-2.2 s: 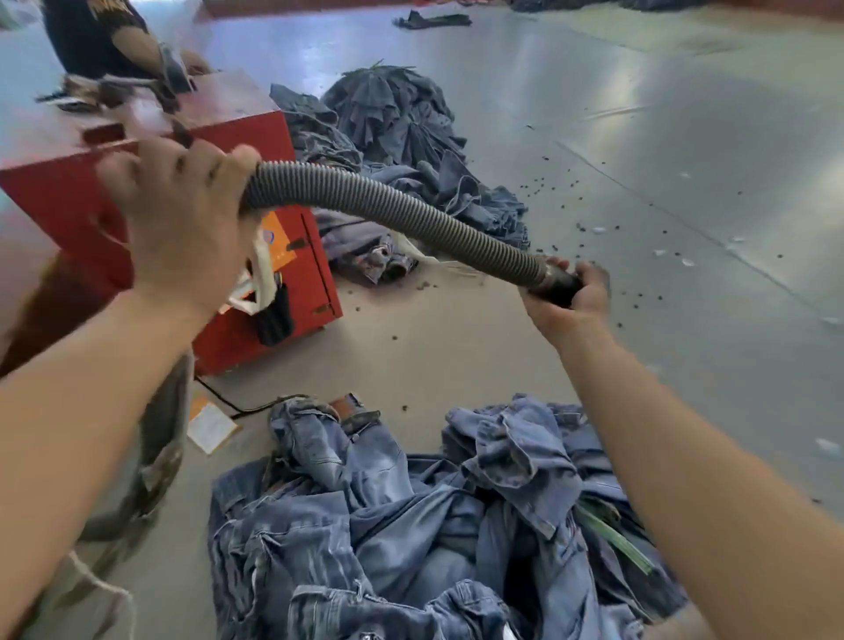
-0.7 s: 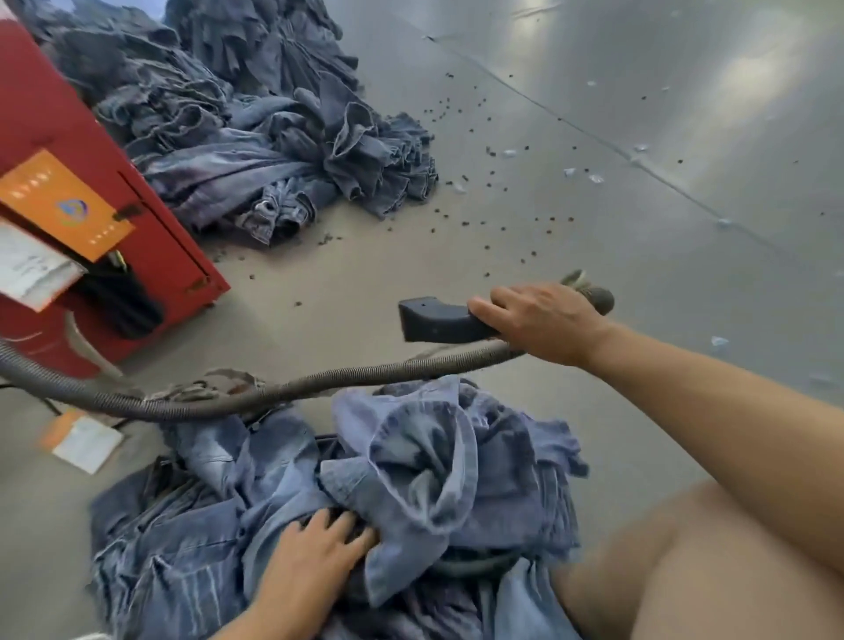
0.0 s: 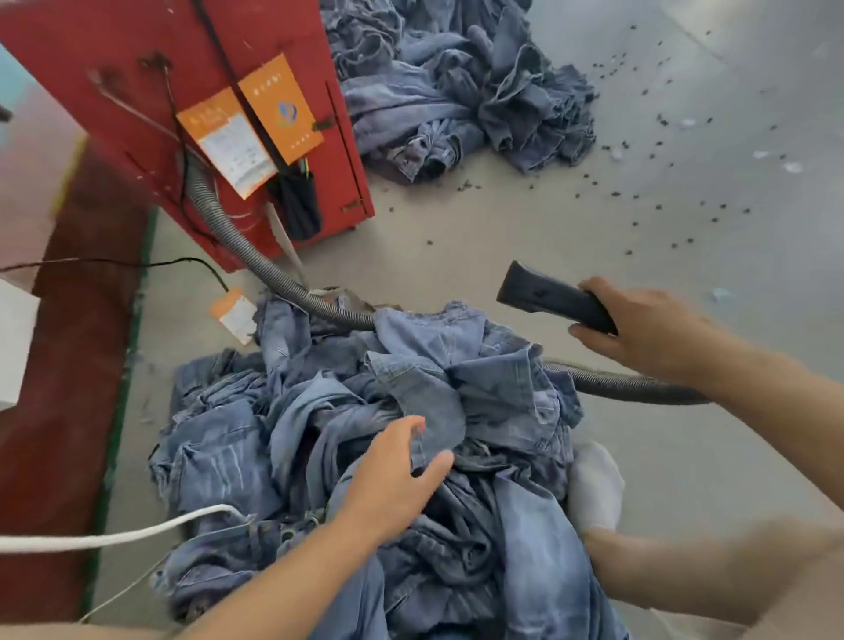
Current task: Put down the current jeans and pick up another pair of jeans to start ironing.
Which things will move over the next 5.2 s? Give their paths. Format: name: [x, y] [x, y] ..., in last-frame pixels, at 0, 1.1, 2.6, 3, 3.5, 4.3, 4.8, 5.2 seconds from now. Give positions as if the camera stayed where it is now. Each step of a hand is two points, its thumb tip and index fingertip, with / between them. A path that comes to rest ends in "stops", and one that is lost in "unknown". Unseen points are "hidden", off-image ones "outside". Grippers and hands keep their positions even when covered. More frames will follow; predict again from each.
black handheld trimmer with grey hose: [561, 298] [480, 286] [486, 365] [480, 379] [495, 333] [492, 347] [517, 326] [481, 374]
bundle of blue jeans tied with a green strap: [422, 455] [431, 487] [438, 452] [439, 455] [429, 452] [429, 446] [434, 446] [434, 452]
left hand: [455, 449]/[441, 409] [404, 465]/[413, 420] [422, 378]/[449, 378] [415, 391]/[446, 385] [454, 439]/[437, 455] [425, 409]/[430, 404] [424, 385]/[425, 389] [449, 431]/[458, 407]
right hand: [573, 328]/[584, 302] [492, 327]/[501, 304] [494, 382]/[500, 384] [488, 398]/[498, 390] [502, 359]/[511, 348] [499, 371]/[508, 368] [522, 348]/[534, 349] [488, 393]/[494, 389]

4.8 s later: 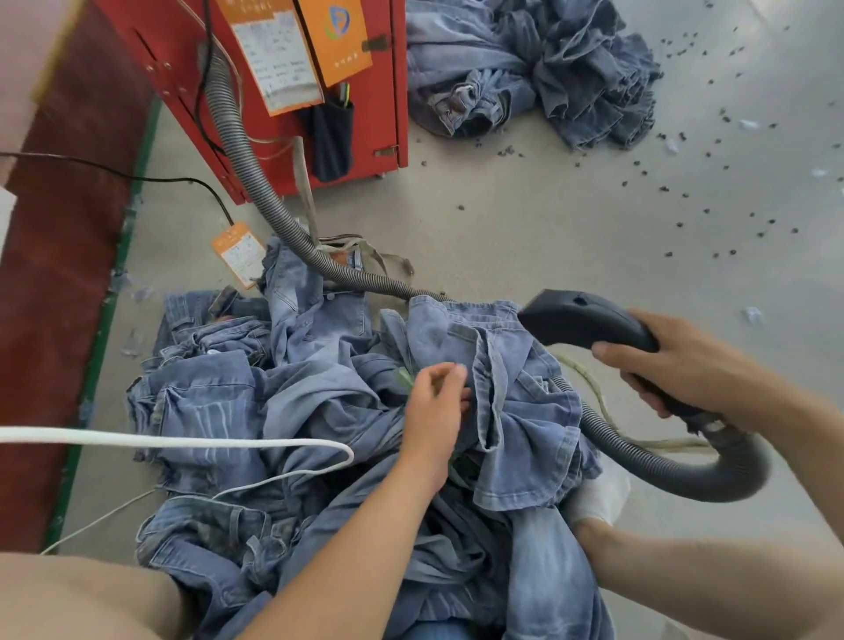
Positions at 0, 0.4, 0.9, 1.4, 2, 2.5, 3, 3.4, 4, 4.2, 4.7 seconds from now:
black handheld trimmer with grey hose: [591, 323] [532, 368] [522, 336] [581, 275] [564, 326] [579, 309] [506, 343] [597, 289] [575, 305] [571, 314] [552, 371]
bundle of blue jeans tied with a green strap: [462, 435] [458, 441] [453, 440] [450, 442] [437, 442] [441, 446] [439, 432] [418, 451] [455, 460] [459, 449] [430, 436]
left hand: [461, 369]/[459, 372] [479, 421]/[494, 398] [462, 427]/[484, 388] [432, 405]/[461, 407] [376, 406]/[386, 402] [388, 396]/[386, 395] [416, 314]/[433, 313] [313, 474]/[302, 465] [542, 473]/[528, 430] [504, 397]/[508, 402] [382, 382]/[407, 380]
right hand: [593, 349]/[606, 352] [539, 391]/[545, 387] [526, 360]/[538, 363] [578, 294]/[586, 300] [569, 351]/[578, 346] [590, 339]/[601, 327] [518, 375]/[537, 366] [595, 323]/[612, 321] [581, 339]/[597, 334] [576, 348]/[591, 341] [560, 398]/[562, 374]

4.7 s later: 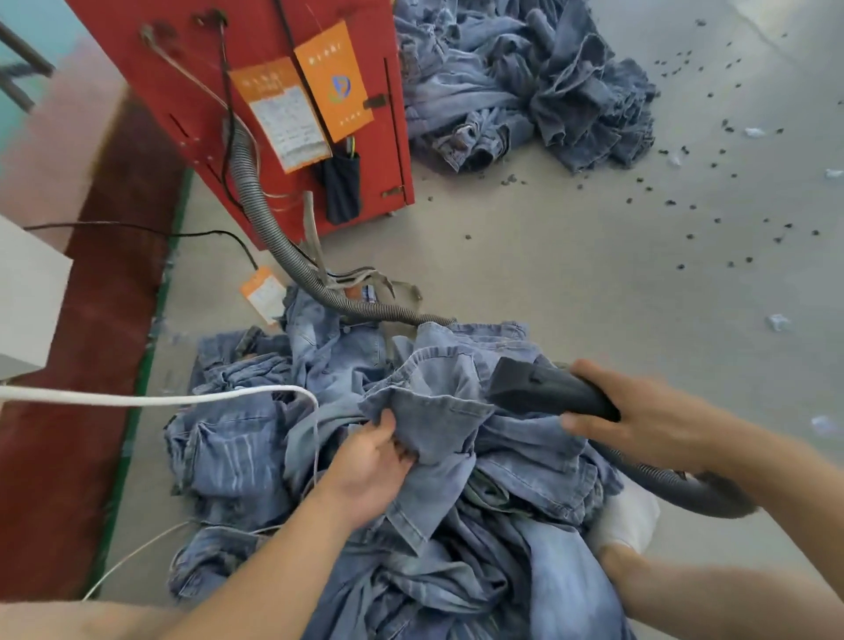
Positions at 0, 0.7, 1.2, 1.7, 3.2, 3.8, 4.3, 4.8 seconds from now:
black handheld trimmer with grey hose: [551, 392] [499, 347] [517, 337] [538, 372] [546, 353] [541, 359] [464, 378] [469, 360]
bundle of blue jeans tied with a green strap: [442, 462] [443, 463] [450, 465] [461, 473] [448, 467] [441, 470] [429, 489] [429, 493]
left hand: [393, 411]/[418, 407] [419, 415]/[444, 406] [431, 418]/[451, 416] [446, 434]/[472, 431] [447, 488]/[484, 420] [382, 523]/[449, 465] [385, 477]/[392, 444] [380, 445]/[412, 455]
right hand: [561, 418]/[562, 394] [505, 371]/[511, 365] [523, 363]/[531, 356] [551, 394]/[549, 379] [554, 380]/[552, 355] [550, 385]/[547, 358] [475, 410]/[466, 374] [480, 385]/[478, 364]

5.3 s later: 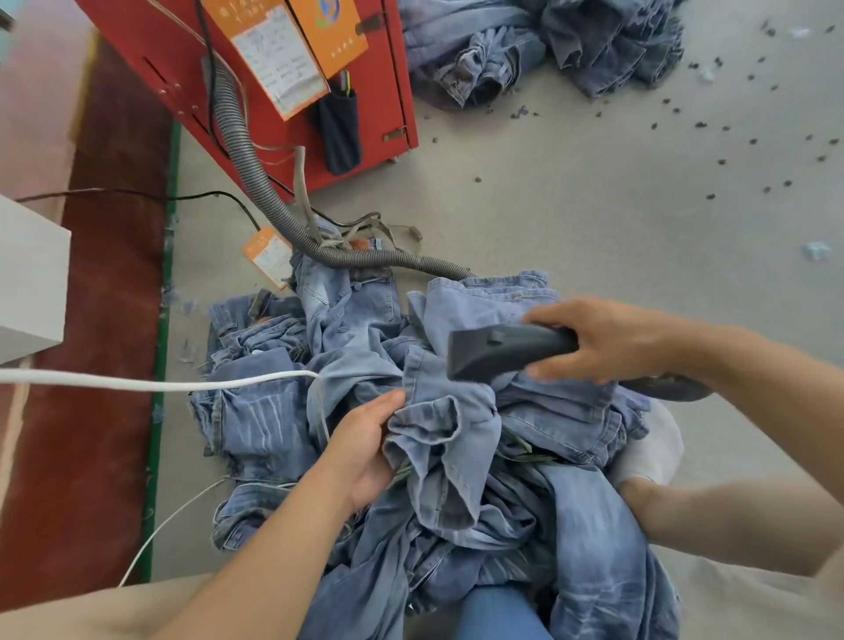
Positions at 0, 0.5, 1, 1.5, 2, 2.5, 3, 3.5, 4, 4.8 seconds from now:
black handheld trimmer with grey hose: [512, 350] [535, 322] [566, 303] [579, 279] [563, 270] [586, 258] [573, 291] [590, 281] [545, 295] [575, 335]
bundle of blue jeans tied with a green strap: [462, 442] [467, 439] [468, 435] [480, 419] [476, 416] [480, 426] [486, 427] [495, 415] [487, 422] [480, 447]
left hand: [409, 394]/[435, 398] [438, 377]/[452, 370] [456, 359]/[455, 336] [492, 334]/[473, 347] [456, 330]/[460, 350] [471, 401]/[469, 385] [464, 354]/[444, 345] [483, 314]/[489, 319] [505, 330]/[507, 337] [480, 378]/[479, 378]
right hand: [525, 370]/[520, 350] [550, 349]/[537, 319] [578, 338]/[567, 298] [593, 315]/[587, 283] [565, 299]/[576, 288] [592, 291]/[603, 278] [585, 323]/[578, 298] [602, 315]/[596, 291] [556, 326]/[554, 306] [588, 367]/[570, 323]

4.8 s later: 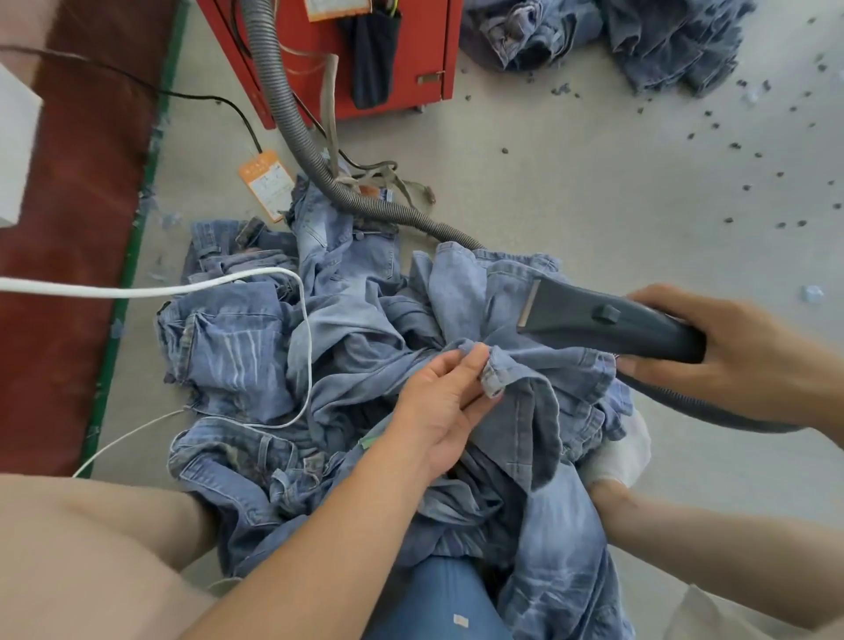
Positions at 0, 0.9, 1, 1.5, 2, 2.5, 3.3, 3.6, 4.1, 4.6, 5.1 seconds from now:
black handheld trimmer with grey hose: [611, 323] [590, 327] [561, 336] [665, 229] [667, 223] [670, 210] [638, 245] [607, 269] [592, 243] [623, 236] [625, 271]
bundle of blue jeans tied with a green strap: [475, 422] [481, 408] [479, 408] [472, 396] [466, 396] [461, 388] [453, 364] [453, 365] [459, 368] [458, 376] [463, 380]
left hand: [489, 352]/[487, 352] [484, 350]/[472, 331] [474, 363]/[467, 340] [545, 349]/[494, 259] [425, 446]/[419, 448] [450, 399]/[443, 395] [451, 266]/[466, 276] [418, 289]/[456, 291] [427, 299]/[458, 302] [446, 304]/[474, 292] [440, 320]/[485, 308]
right hand: [622, 359]/[604, 310] [603, 365]/[592, 332] [573, 368]/[564, 343] [660, 258]/[678, 254] [662, 260]/[674, 244] [658, 245]/[673, 225] [628, 290]/[638, 256] [606, 306]/[608, 281] [591, 274]/[599, 264] [623, 273]/[630, 258] [634, 308]/[626, 289]

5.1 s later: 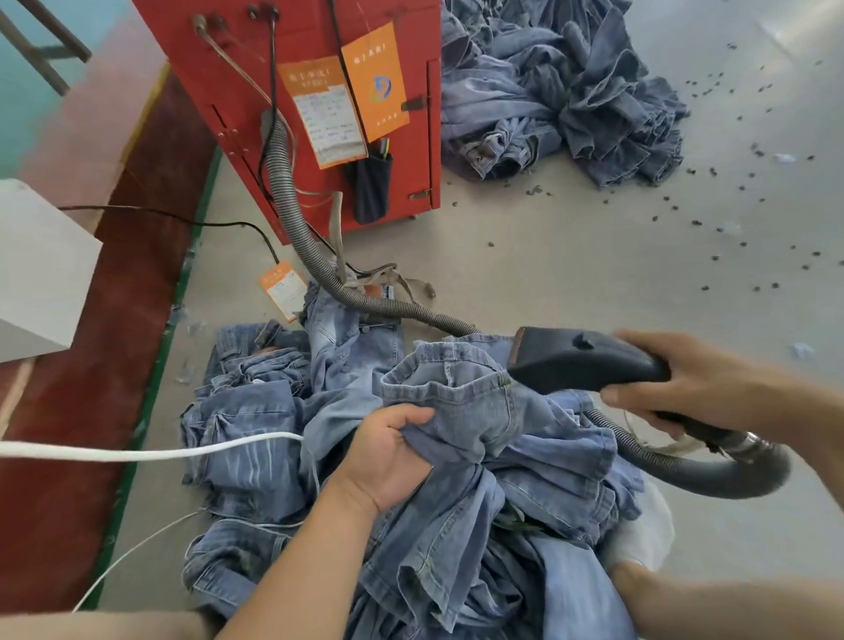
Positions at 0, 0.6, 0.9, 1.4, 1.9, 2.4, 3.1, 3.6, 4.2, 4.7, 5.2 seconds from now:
black handheld trimmer with grey hose: [588, 362] [606, 348] [558, 420] [540, 328] [553, 378] [600, 334] [558, 322] [554, 353] [548, 326] [595, 290] [625, 351]
bundle of blue jeans tied with a green strap: [462, 468] [458, 497] [433, 503] [445, 494] [435, 487] [442, 467] [455, 459] [468, 462] [481, 469] [451, 500] [462, 489]
left hand: [436, 412]/[475, 398] [439, 432]/[427, 445] [376, 394]/[377, 399] [399, 386]/[426, 379] [396, 406]/[386, 373] [402, 335]/[400, 378] [412, 343]/[463, 362] [460, 401]/[477, 408] [451, 413]/[483, 394] [395, 435]/[377, 458] [461, 479]/[466, 482]
right hand: [599, 394]/[593, 376] [619, 394]/[608, 362] [579, 463]/[545, 406] [545, 367]/[543, 339] [564, 414]/[553, 377] [607, 369]/[604, 342] [561, 350]/[568, 341] [567, 380]/[565, 367] [552, 352]/[554, 338] [595, 316]/[603, 306] [636, 372]/[623, 330]

